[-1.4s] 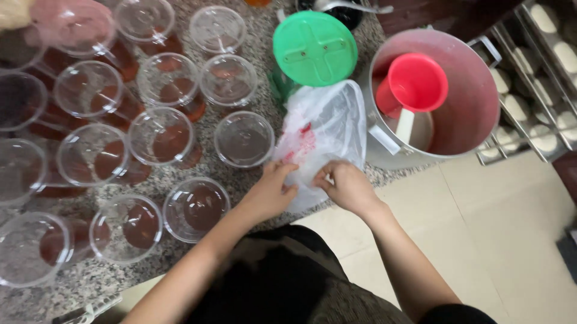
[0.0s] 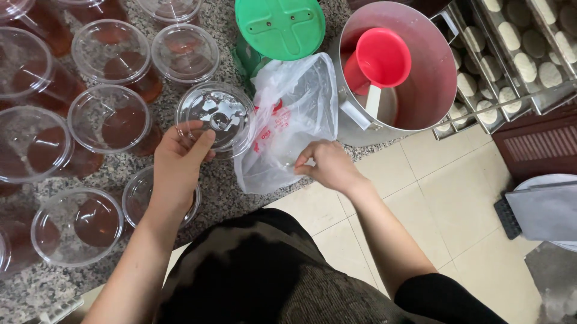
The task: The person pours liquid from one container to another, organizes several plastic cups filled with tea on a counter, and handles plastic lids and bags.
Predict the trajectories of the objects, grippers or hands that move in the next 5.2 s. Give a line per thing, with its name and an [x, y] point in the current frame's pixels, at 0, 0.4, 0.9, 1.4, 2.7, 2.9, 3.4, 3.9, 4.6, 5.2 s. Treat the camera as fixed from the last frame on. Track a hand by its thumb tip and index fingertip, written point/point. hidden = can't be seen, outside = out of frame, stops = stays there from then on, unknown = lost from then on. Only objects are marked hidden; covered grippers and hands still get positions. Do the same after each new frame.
white plastic bag with red print: [287, 121] [292, 127] [299, 123] [298, 124] [266, 154] stops
clear plastic lid: [216, 120] [181, 125] [161, 145] [191, 133] [7, 237] outside outside outside outside outside
clear plastic lid: hidden hidden hidden hidden [52, 215] outside outside outside outside outside
left hand: [209, 135]/[202, 125] [175, 140]/[170, 131] [152, 163]/[143, 149] [180, 150]/[172, 136] [28, 262]/[37, 254] outside/[13, 317] outside outside outside outside
right hand: [297, 171]/[302, 165] [307, 135]/[309, 124] [305, 177]/[304, 166] [308, 175]/[313, 168] [111, 237]/outside outside outside outside outside outside

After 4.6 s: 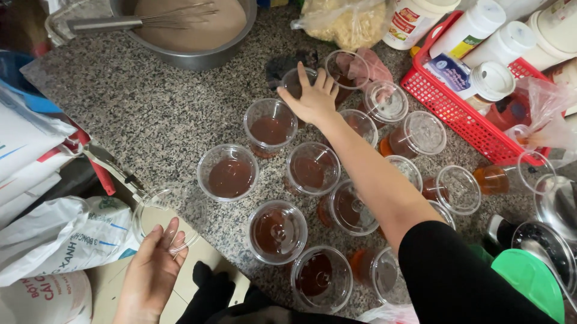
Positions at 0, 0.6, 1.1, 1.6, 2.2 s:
clear plastic lid: [167, 221] [178, 210] [197, 178] [224, 173] [221, 169]
clear plastic lid: hidden hidden hidden [295, 93] [342, 66]
left hand: [157, 231]/[161, 231] [163, 223]/[170, 222] [188, 191]/[193, 191] [245, 166]/[242, 155] [262, 162]/[248, 130]
right hand: [282, 91]/[301, 62] [280, 88]/[282, 67] [250, 112]/[254, 74] [286, 134]/[295, 69] [323, 68]/[338, 42]

